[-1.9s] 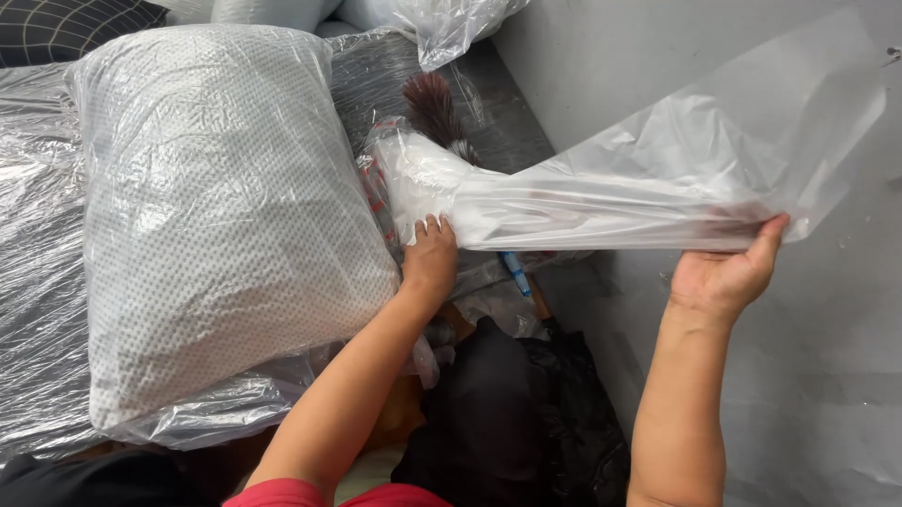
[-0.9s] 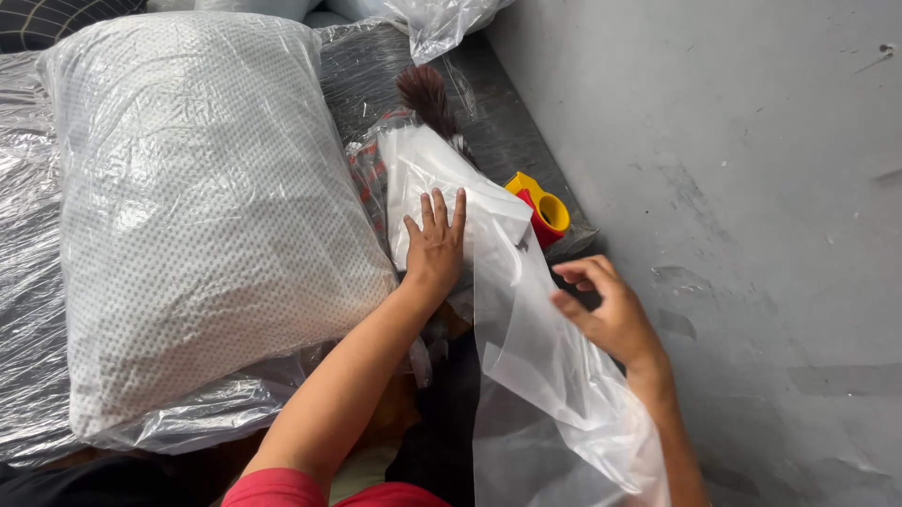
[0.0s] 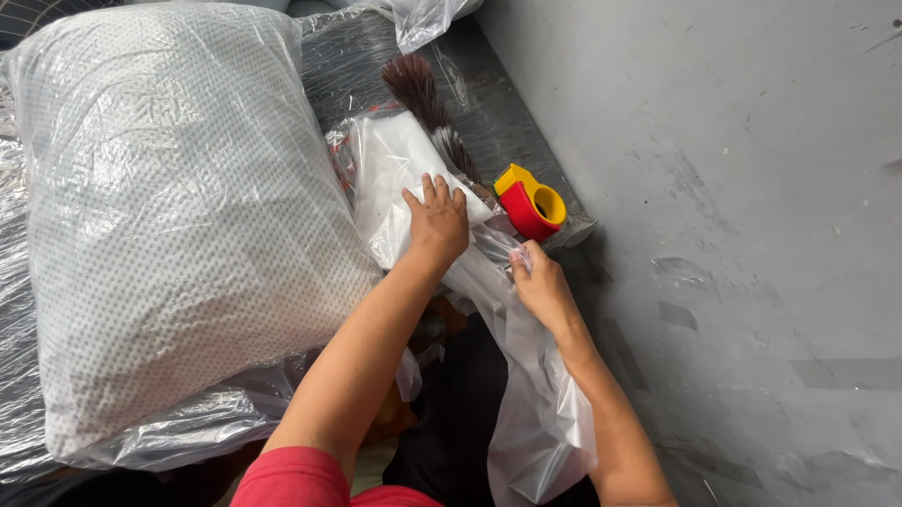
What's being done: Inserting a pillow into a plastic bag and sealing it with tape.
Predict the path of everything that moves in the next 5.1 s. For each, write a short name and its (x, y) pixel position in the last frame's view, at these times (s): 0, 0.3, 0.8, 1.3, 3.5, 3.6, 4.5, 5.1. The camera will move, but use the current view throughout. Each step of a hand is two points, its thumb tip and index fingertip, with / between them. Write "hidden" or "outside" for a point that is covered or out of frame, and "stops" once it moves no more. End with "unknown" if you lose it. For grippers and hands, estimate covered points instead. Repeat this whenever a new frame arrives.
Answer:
large translucent plastic bag: (536, 359) (527, 346) (522, 332) (500, 360) (621, 398) (620, 398) (596, 386) (593, 378)
small crumpled pack of plastic bags: (392, 176) (387, 170) (379, 172) (382, 172) (471, 158) (467, 166) (453, 160) (539, 37)
left hand: (459, 226)/(455, 193) (441, 205)/(440, 181) (434, 193)/(431, 183) (455, 215)/(435, 175) (436, 130)/(471, 90) (452, 145)/(464, 94) (481, 186)/(490, 181) (564, 6)/outside
right hand: (511, 256)/(512, 258) (551, 256)/(547, 257) (652, 311)/(643, 308) (531, 320)/(539, 298) (893, 444)/outside (830, 435)/outside (808, 386)/(731, 372) (795, 374)/(731, 365)

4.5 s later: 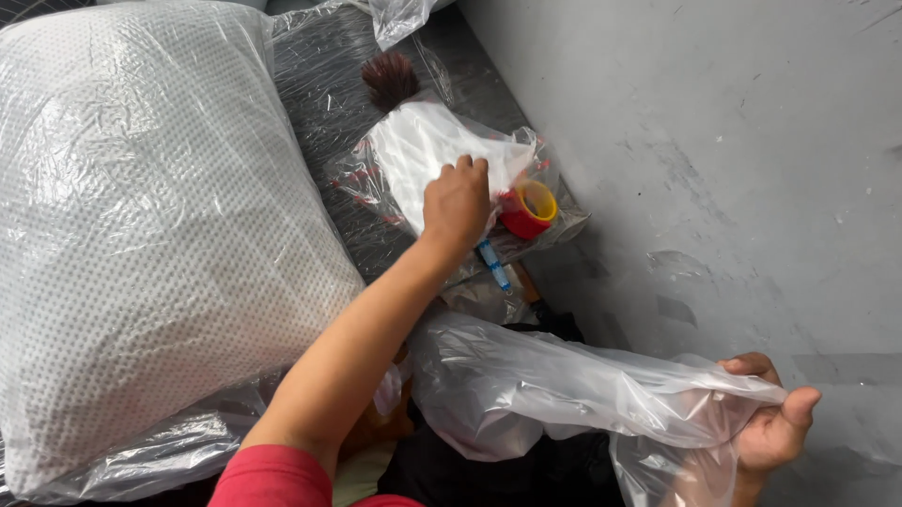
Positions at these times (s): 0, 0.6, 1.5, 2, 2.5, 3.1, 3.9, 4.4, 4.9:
large translucent plastic bag: (592, 394) (589, 385) (595, 384) (589, 301) (106, 110) (37, 222) (97, 311) (108, 325) (66, 340)
small crumpled pack of plastic bags: (437, 162) (524, 26) (466, 91) stops
left hand: (468, 188)/(477, 182) outside (620, 367)/(620, 335) (571, 238)/(543, 143) unknown
right hand: (814, 392)/(732, 377) (800, 378)/(732, 368) (723, 383)/(723, 337) (722, 329)/(711, 321) (479, 354)/(475, 341) (208, 382)/(179, 382) (285, 460)/(245, 480) (309, 465)/(273, 473) (353, 418)/(317, 422)

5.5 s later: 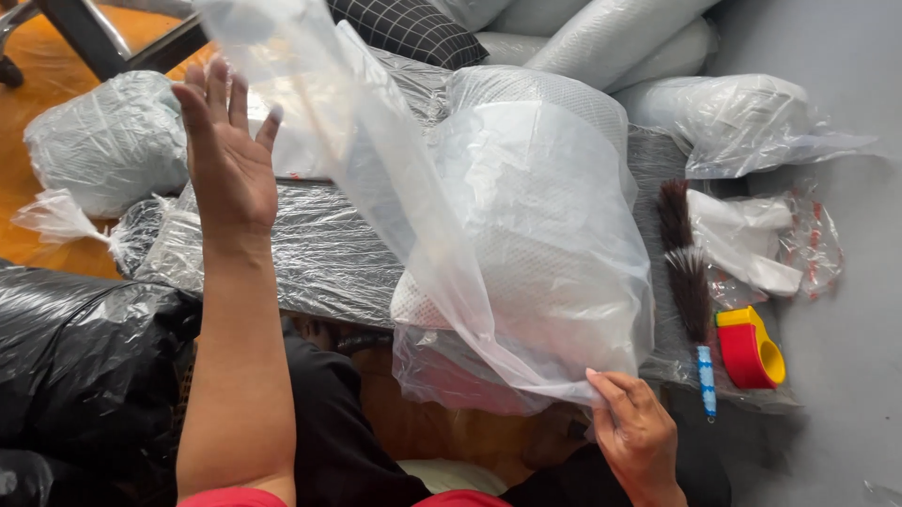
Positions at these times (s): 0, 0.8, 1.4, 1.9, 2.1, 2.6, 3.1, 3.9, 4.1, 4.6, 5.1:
white dotted pillow in plastic wrap: (521, 225) (521, 225) (521, 225) (521, 225) (521, 225) (521, 225) (521, 225) (521, 225) (528, 224) (533, 224) (744, 263)
large translucent plastic bag: (472, 218) (527, 172) (524, 153) (524, 145) (528, 146) (540, 139) (532, 137) (547, 117) (535, 94) (518, 59) (510, 78)
left hand: (187, 104)/(206, 71) (419, 168)/(422, 181) (424, 206)/(406, 197) (392, 141)/(392, 177) (394, 132)/(399, 177) (466, 218)/(454, 202) (424, 152)/(420, 167) (412, 117)/(410, 113) (402, 105)/(401, 104) (385, 91)/(412, 113) (389, 92)/(418, 135)
right hand: (600, 391)/(589, 373) (638, 223)/(673, 211) (642, 225)/(652, 225) (661, 214)/(650, 238) (676, 210)/(653, 246) (677, 206)/(645, 240) (607, 231)/(663, 197) (661, 161)/(669, 150) (604, 202)/(633, 207) (588, 218)/(604, 217) (785, 316)/(863, 270)

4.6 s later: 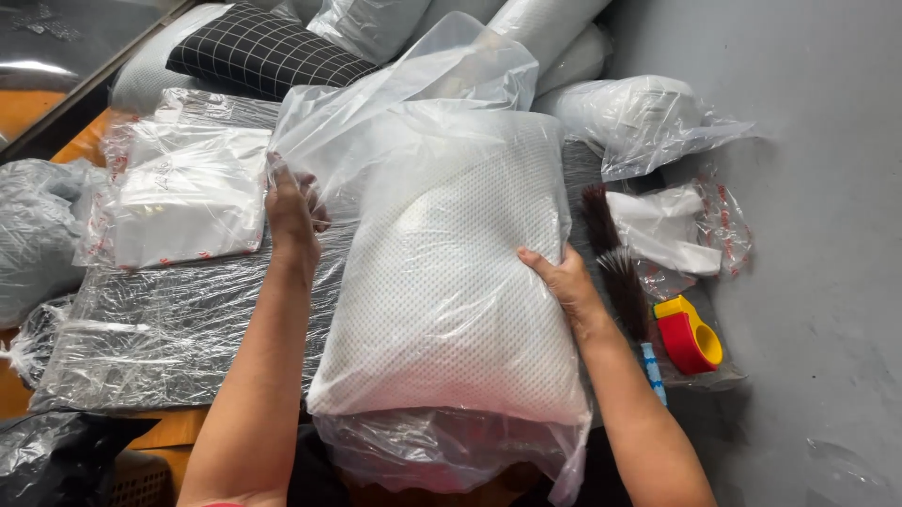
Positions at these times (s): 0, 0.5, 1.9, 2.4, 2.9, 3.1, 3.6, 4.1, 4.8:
white dotted pillow in plastic wrap: (451, 268) (627, 300) (520, 347) (500, 337) (488, 341) (455, 355) (455, 332) (448, 314) (447, 326)
large translucent plastic bag: (409, 106) (405, 126) (400, 151) (393, 149) (398, 171) (397, 188) (395, 173) (402, 182) (418, 228)
left hand: (277, 159)/(312, 174) (281, 160)/(324, 193) (348, 108)/(354, 201) (391, 157)/(326, 160) (432, 261)/(366, 228) (405, 266)/(360, 234) (383, 272)/(346, 246) (356, 264)/(324, 252) (324, 371)/(324, 350)
right hand: (507, 248)/(525, 241) (687, 327)/(745, 271) (566, 386)/(512, 360) (500, 365)/(472, 332) (377, 373)/(402, 309) (452, 281)/(460, 245) (513, 202)/(528, 179) (524, 214)/(518, 211) (548, 313)/(543, 308)

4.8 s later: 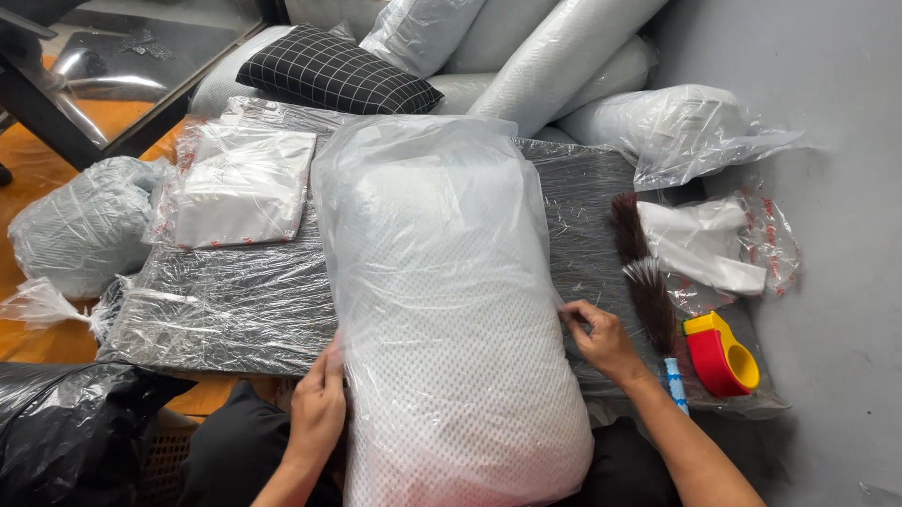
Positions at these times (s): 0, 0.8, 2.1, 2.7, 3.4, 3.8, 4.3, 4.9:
white dotted pillow in plastic wrap: (451, 317) (471, 232) (467, 216) (471, 241) (471, 241) (471, 235) (473, 170) (439, 218)
large translucent plastic bag: (434, 225) (472, 195) (475, 212) (479, 232) (480, 261) (473, 248) (471, 185) (429, 249)
left hand: (336, 352)/(341, 335) (352, 260)/(366, 260) (333, 311)/(338, 312) (339, 325)/(346, 329) (356, 371)/(336, 321) (404, 316)/(394, 332) (537, 257)/(539, 203) (475, 328)/(468, 295)
right hand: (564, 319)/(559, 314) (611, 265)/(612, 267) (614, 317)/(617, 316) (614, 343)/(615, 328) (600, 379)/(614, 320) (547, 334)/(568, 328) (423, 319)/(425, 308) (570, 365)/(570, 353)

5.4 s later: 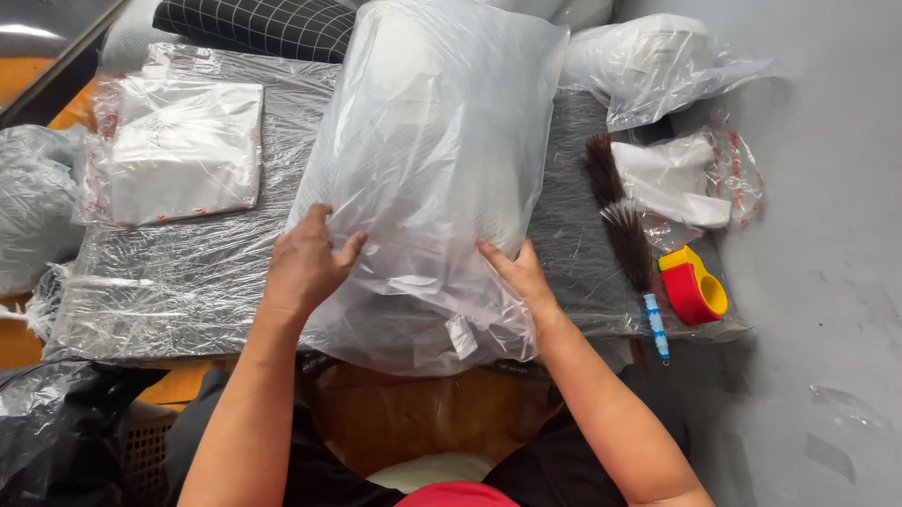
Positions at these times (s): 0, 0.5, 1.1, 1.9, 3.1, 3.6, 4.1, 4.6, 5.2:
large translucent plastic bag: (427, 183) (433, 167) (433, 171) (425, 178) (429, 199) (431, 198) (424, 202) (424, 202) (419, 210)
black vacuum hose with grey nozzle: (459, 365) (459, 365) (459, 365) (459, 365) (459, 365) (459, 365) (459, 365) (532, 380) (547, 403)
left hand: (368, 237)/(332, 210) (358, 242)/(345, 203) (363, 244)/(281, 210) (339, 222)/(324, 225) (259, 308)/(268, 269) (400, 345)/(392, 332) (484, 300)/(484, 322) (483, 315)/(481, 318) (487, 309)/(485, 314)
right hand: (468, 235)/(492, 228) (573, 226)/(582, 208) (565, 255)/(584, 221) (493, 265)/(518, 235) (581, 292)/(566, 260) (571, 306)/(580, 274) (525, 378)/(538, 357) (502, 384)/(517, 364) (514, 391)/(512, 365)

